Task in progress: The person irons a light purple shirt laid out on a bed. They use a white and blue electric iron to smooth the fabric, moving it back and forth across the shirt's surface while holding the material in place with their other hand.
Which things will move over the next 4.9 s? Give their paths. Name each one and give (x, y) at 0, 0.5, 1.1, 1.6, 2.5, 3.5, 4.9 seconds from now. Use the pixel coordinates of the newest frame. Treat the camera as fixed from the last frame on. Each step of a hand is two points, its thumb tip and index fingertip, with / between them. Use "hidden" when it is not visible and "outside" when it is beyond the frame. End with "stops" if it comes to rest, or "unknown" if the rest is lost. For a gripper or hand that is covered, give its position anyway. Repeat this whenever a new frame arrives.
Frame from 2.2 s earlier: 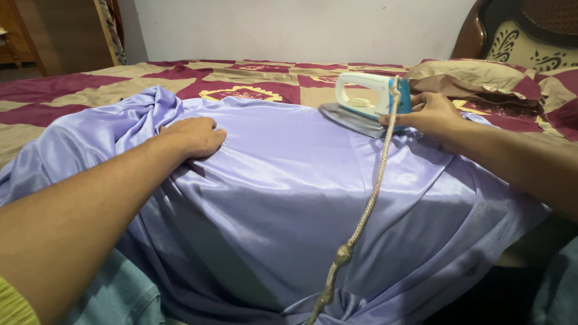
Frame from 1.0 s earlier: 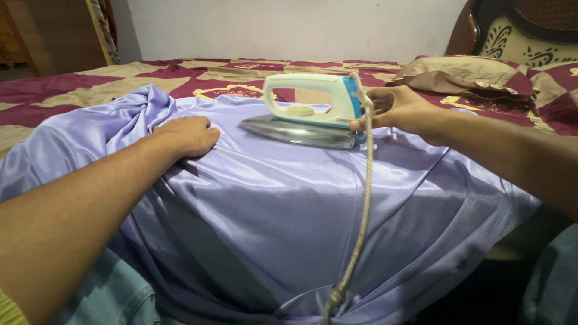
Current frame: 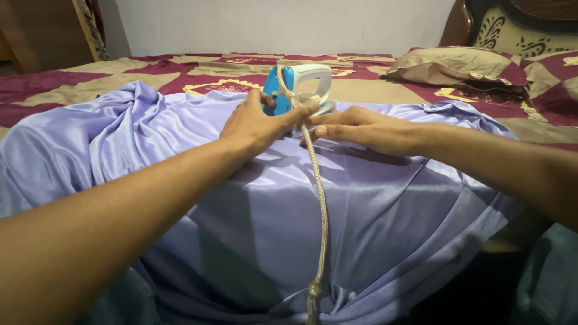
white and blue electric iron: (301, 95) (290, 102) (255, 105) (229, 102) (210, 102) (243, 120) (235, 129)
left hand: (311, 109)/(269, 107) (240, 95)/(245, 94) (240, 110)/(221, 85) (218, 119)/(181, 115) (188, 74)/(198, 59) (288, 85)/(245, 87) (289, 88)/(235, 90)
right hand: (318, 133)/(303, 132) (363, 109)/(358, 119) (369, 126)/(371, 123) stops

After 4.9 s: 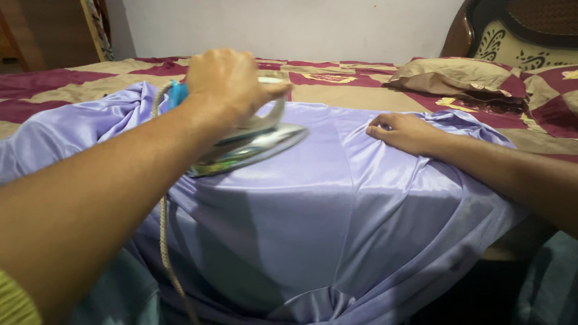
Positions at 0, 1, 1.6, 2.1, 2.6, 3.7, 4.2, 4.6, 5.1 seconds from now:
white and blue electric iron: (240, 132) (258, 130) (277, 140) (251, 127) (251, 133) (267, 136) (269, 129) (244, 116) (250, 115)
left hand: (295, 93)/(242, 93) (314, 93)/(261, 90) (334, 112)/(288, 106) (303, 94)/(249, 94) (309, 99)/(257, 93) (324, 103)/(271, 95) (323, 104)/(279, 87) (290, 89)/(241, 85) (298, 84)/(253, 80)

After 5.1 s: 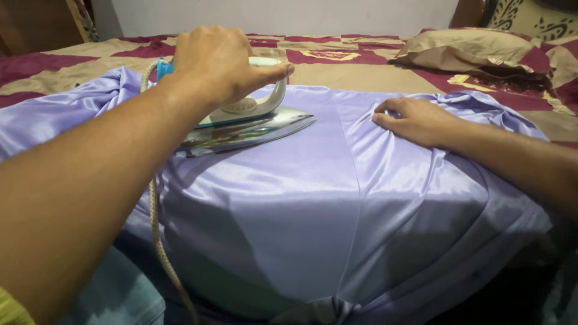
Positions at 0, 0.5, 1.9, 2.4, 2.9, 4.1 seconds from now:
white and blue electric iron: (237, 110) (235, 114) (253, 122) (222, 115) (270, 123) (271, 122)
left hand: (291, 74)/(240, 69) (288, 81)/(234, 78) (303, 99)/(256, 68) (271, 101)/(216, 80) (327, 114)/(274, 81) (326, 104)/(276, 76)

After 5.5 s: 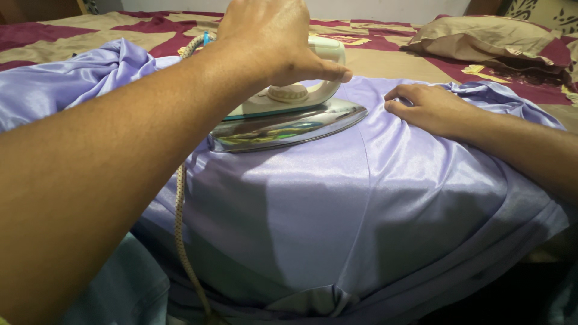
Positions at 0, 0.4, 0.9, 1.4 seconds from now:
left hand: (344, 81)/(287, 48) (346, 81)/(287, 48) (344, 81)/(284, 47) (344, 77)/(282, 59)

